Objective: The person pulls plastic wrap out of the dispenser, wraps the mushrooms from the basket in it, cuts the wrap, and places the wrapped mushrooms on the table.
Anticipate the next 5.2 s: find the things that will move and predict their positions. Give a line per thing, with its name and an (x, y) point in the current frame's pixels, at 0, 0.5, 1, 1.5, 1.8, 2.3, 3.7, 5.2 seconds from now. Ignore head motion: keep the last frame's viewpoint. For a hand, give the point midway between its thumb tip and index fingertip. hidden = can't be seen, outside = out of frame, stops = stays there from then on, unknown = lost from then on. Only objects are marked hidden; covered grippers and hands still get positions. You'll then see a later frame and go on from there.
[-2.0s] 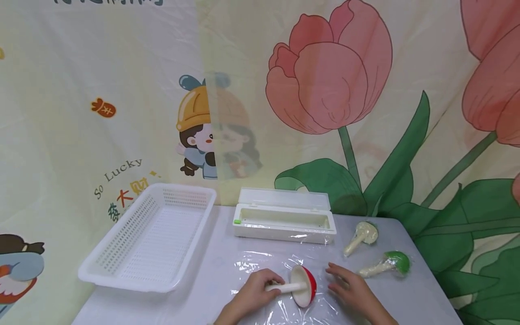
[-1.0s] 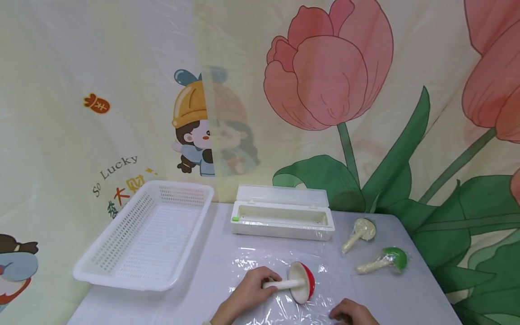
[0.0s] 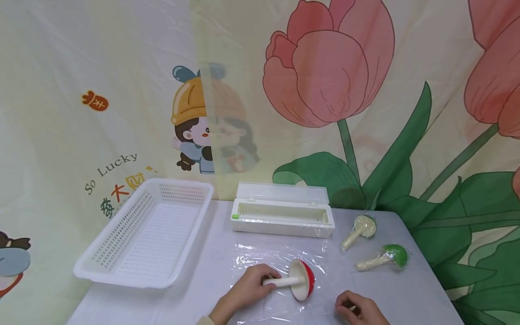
clear plastic wrap sheet: (284, 283) (285, 275) (284, 268) (284, 264) (284, 265) (287, 270) (289, 279) (287, 267)
right hand: (334, 308) (329, 288) (316, 268) (308, 258) (302, 260) (315, 264) (328, 310) (316, 297)

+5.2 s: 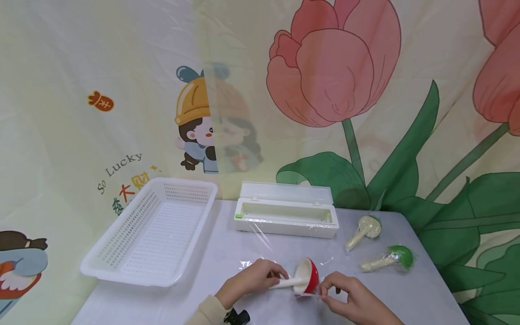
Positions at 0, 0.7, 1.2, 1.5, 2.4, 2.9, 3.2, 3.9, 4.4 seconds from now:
left hand: (283, 285) (290, 279) (293, 283) (291, 281) (288, 283) (290, 281) (290, 283) (287, 291) (287, 291)
right hand: (320, 298) (306, 264) (309, 261) (317, 278) (335, 274) (320, 291) (321, 285) (330, 275) (315, 289)

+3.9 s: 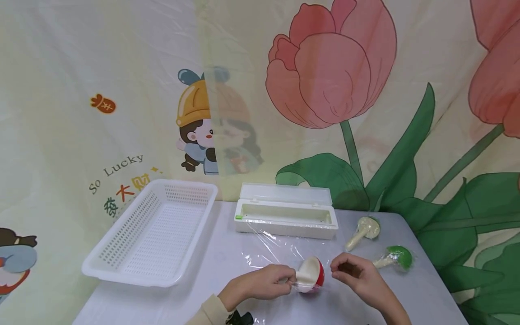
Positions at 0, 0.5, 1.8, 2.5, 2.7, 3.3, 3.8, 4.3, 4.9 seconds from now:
red-capped toy mushroom: (307, 275) (307, 275) (307, 274) (309, 271) (309, 271) (307, 269) (303, 268) (297, 267) (296, 265)
clear plastic wrap sheet: (296, 267) (296, 267) (296, 267) (294, 264) (293, 264) (291, 265) (287, 261) (281, 259) (286, 258)
left hand: (287, 290) (287, 290) (287, 289) (284, 273) (281, 269) (278, 288) (255, 275) (250, 249) (281, 259)
right hand: (329, 274) (315, 288) (323, 282) (316, 251) (314, 250) (313, 250) (309, 251) (307, 245) (306, 247)

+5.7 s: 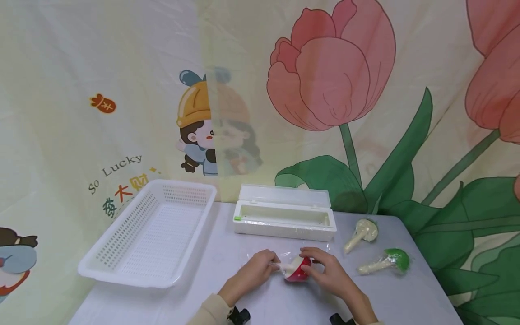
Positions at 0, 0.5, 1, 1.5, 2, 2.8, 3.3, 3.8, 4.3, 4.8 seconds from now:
red-capped toy mushroom: (295, 269) (293, 262) (293, 261) (288, 254) (286, 252) (284, 246) (286, 249) (287, 250) (283, 251) (281, 251)
clear plastic wrap sheet: (287, 263) (285, 258) (283, 258) (279, 252) (277, 249) (275, 246) (275, 249) (274, 250) (265, 253) (244, 252)
left hand: (278, 269) (273, 264) (270, 266) (268, 257) (259, 255) (267, 255) (268, 259) (263, 248) (239, 221) (242, 218)
right hand: (299, 261) (299, 248) (304, 247) (300, 240) (301, 258) (300, 249) (289, 246) (290, 247) (286, 235) (261, 216)

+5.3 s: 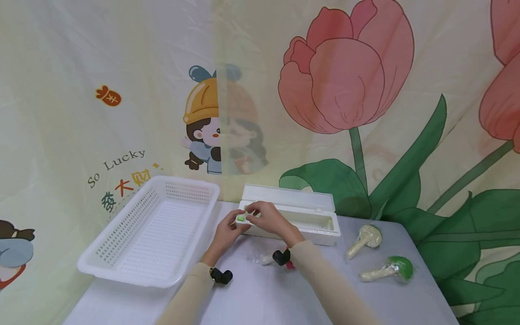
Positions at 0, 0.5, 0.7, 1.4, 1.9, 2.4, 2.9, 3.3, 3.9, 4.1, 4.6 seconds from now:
small green slide cutter: (241, 218) (239, 218) (240, 218) (259, 221) (283, 223) (294, 226) (306, 227) (308, 227) (313, 227) (315, 228) (323, 228)
right hand: (244, 215) (239, 219) (240, 219) (258, 223) (282, 227) (293, 228) (305, 229) (304, 227) (307, 228) (310, 229) (313, 229)

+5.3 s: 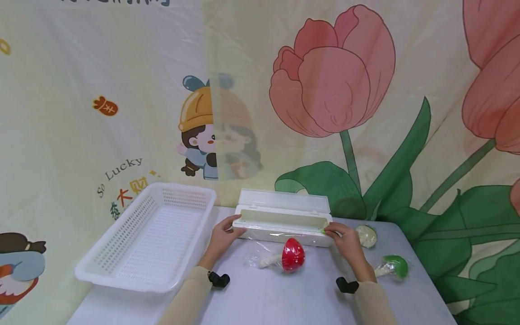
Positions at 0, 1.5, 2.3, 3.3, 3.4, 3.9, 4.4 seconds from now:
red-capped toy mushroom: (288, 256) (289, 256) (286, 278) (280, 267) (280, 271) (279, 269) (280, 267)
clear plastic wrap sheet: (274, 255) (280, 258) (279, 276) (277, 270) stops
left hand: (241, 224) (272, 265) (268, 286) (260, 276) (258, 275) (260, 282) (258, 275)
right hand: (325, 232) (289, 254) (300, 275) (296, 270) (296, 269) (295, 265) (298, 266)

